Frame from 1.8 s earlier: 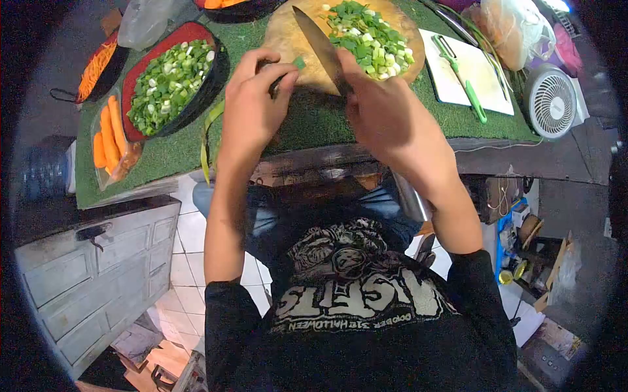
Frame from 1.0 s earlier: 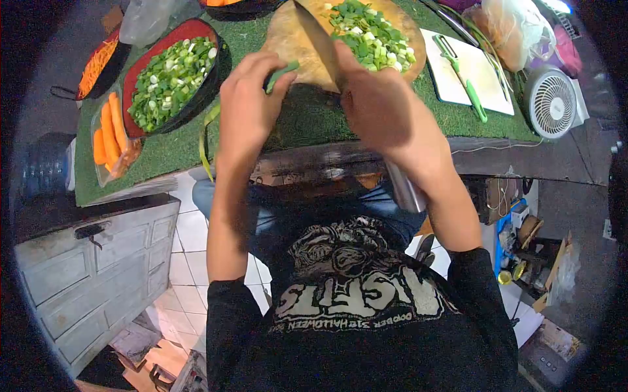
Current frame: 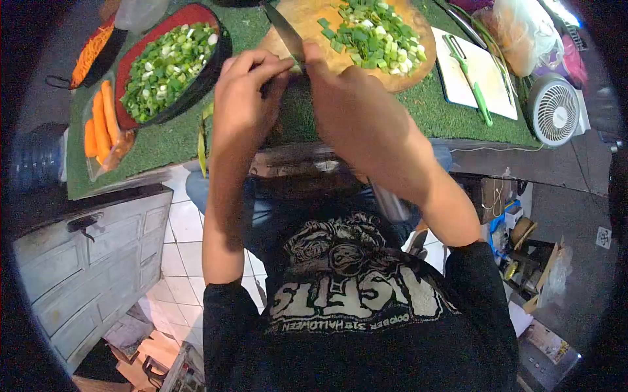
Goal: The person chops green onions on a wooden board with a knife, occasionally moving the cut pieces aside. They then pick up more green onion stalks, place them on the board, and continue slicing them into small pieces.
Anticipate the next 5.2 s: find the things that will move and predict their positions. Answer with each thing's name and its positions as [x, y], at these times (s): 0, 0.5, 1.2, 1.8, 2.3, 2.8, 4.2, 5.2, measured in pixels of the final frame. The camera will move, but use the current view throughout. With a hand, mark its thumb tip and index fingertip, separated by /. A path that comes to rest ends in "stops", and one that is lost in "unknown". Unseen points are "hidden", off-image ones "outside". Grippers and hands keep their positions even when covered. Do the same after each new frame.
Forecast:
large kitchen knife: [294, 44] [345, 52] [349, 46] [312, 30] [334, 50] [314, 44] [324, 36] [305, 30]
green onion stalk: [269, 84] [259, 70] [310, 37] [304, 40] [273, 63] [272, 65] [276, 66] [280, 67]
left hand: [286, 74]/[286, 62] [274, 82]/[290, 62] [301, 55]/[306, 41] [298, 56]/[302, 46] [296, 52]/[284, 20] [294, 49]/[281, 29] [296, 58]/[296, 30] [297, 62]/[296, 39]
right hand: [329, 117]/[307, 64] [374, 96]/[359, 46] [383, 100]/[371, 43] [352, 105]/[340, 63] [365, 111]/[357, 44] [351, 113]/[344, 66] [349, 87]/[351, 43] [329, 101]/[324, 45]

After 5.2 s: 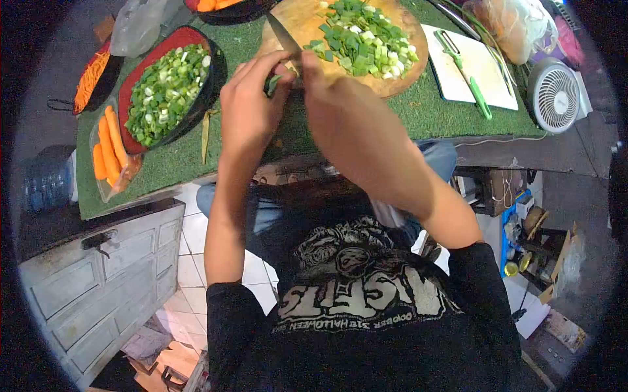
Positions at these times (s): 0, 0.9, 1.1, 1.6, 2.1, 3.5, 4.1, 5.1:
large kitchen knife: [291, 46] [308, 64] [305, 68] [295, 53] [321, 65] [297, 48] [306, 63] [301, 63]
left hand: [289, 77]/[285, 54] [279, 86]/[279, 76] [284, 84]/[280, 77] [290, 82]/[284, 77] [282, 82]/[277, 77] [283, 77]/[278, 73] stops
right hand: [323, 113]/[311, 59] [349, 125]/[332, 65] [347, 139]/[339, 73] [330, 114]/[316, 62] [355, 122]/[349, 62] [332, 113]/[327, 61] [345, 128]/[336, 74] [347, 131]/[339, 92]

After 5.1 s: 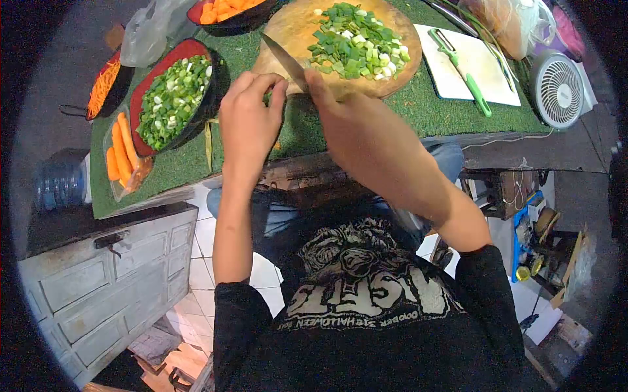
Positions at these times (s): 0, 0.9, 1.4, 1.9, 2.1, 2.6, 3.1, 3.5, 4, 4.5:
large kitchen knife: [293, 70] [289, 62] [300, 71] [296, 63] [301, 72] [339, 69] [301, 70] [334, 101] [306, 98] [378, 53]
green onion stalk: [268, 96] [262, 100] [259, 98] [272, 93] [273, 90] [254, 87] [264, 94] [260, 93] [232, 63] [257, 67]
left hand: [282, 84]/[278, 82] [277, 88]/[272, 86] [273, 85]/[268, 84] [286, 83]/[281, 78] [286, 80]/[280, 77] [269, 66]/[266, 62] [281, 79]/[274, 76] [277, 75]/[273, 74] [215, 51]/[220, 27] [284, 58]/[284, 36]
right hand: [340, 132]/[331, 95] [326, 128]/[316, 83] [340, 128]/[326, 82] [337, 120]/[317, 74] [349, 137]/[332, 96] [388, 140]/[378, 69] [350, 137]/[332, 78] [392, 169]/[369, 102] [365, 157]/[346, 98] [399, 97]/[380, 45]

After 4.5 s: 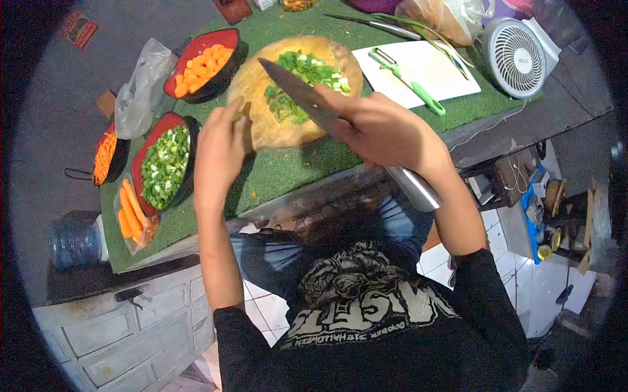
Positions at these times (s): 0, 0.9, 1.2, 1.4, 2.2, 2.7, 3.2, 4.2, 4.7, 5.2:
large kitchen knife: [305, 99] [278, 101] [270, 118] [261, 127] [264, 138] [266, 125] [256, 132] [262, 120] [260, 108] [254, 125]
green onion stalk: [218, 136] [249, 132] [254, 133] [254, 131] [255, 130] [254, 132] [255, 135] [259, 129] [252, 127] [243, 144]
left hand: [241, 120]/[238, 101] [247, 136]/[242, 127] [249, 135]/[244, 132] [254, 136]/[249, 132] [253, 138]/[247, 131] [253, 141]/[248, 132] [251, 136]/[245, 134] [257, 137]/[252, 128] [249, 132]/[244, 127] [251, 133]/[247, 128]
right hand: [334, 130]/[304, 92] [323, 154]/[298, 110] [320, 170]/[290, 112] [316, 181]/[284, 125] [322, 201]/[291, 140] [313, 182]/[288, 125] [304, 188]/[277, 133] [302, 163]/[280, 128] [292, 144]/[268, 101] [302, 171]/[277, 125]

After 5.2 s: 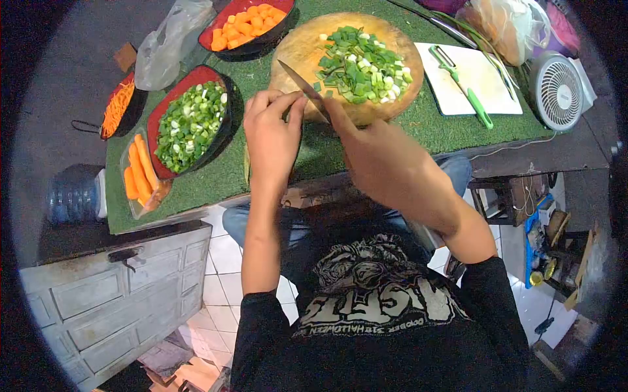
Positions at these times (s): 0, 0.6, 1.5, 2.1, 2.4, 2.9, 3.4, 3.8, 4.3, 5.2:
large kitchen knife: [312, 95] [320, 88] [324, 108] [323, 115] [341, 114] [332, 104] [322, 110] [330, 111] [339, 96] [337, 91]
green onion stalk: [289, 113] [288, 115] [287, 111] [285, 115] [289, 109] [301, 101] [303, 101] [304, 102] [308, 96] [298, 102]
left hand: [300, 103]/[296, 97] [305, 106]/[301, 95] [300, 101]/[294, 96] [298, 105]/[292, 99] [293, 109]/[288, 102] [294, 111]/[294, 100] [295, 114]/[299, 102] [294, 117]/[299, 103] [292, 114]/[297, 101] [294, 111]/[293, 99]
right hand: [356, 156]/[338, 101] [353, 149]/[349, 104] [375, 173]/[354, 115] [374, 187]/[350, 129] [392, 182]/[365, 116] [373, 177]/[345, 115] [375, 177]/[347, 115] [380, 184]/[357, 119] [377, 154]/[367, 99] [379, 141]/[357, 88]

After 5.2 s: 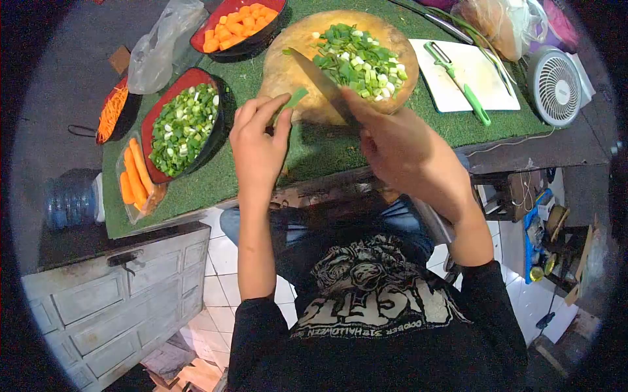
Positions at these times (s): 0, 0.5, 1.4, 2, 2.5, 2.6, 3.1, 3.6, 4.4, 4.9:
large kitchen knife: [329, 90] [294, 77] [306, 97] [283, 80] [295, 89] [293, 93] [316, 94] [283, 84] [280, 94] [298, 85]
green onion stalk: [290, 102] [292, 101] [292, 100] [276, 114] [276, 113] [276, 114] [277, 113] [277, 115] [270, 123] [274, 122]
right hand: [373, 141]/[349, 86] [332, 132]/[317, 94] [354, 149]/[337, 101] [320, 128]/[306, 88] [337, 136]/[317, 91] [332, 139]/[316, 94] [353, 145]/[333, 92] [314, 127]/[309, 90] [312, 139]/[303, 102] [325, 133]/[322, 95]

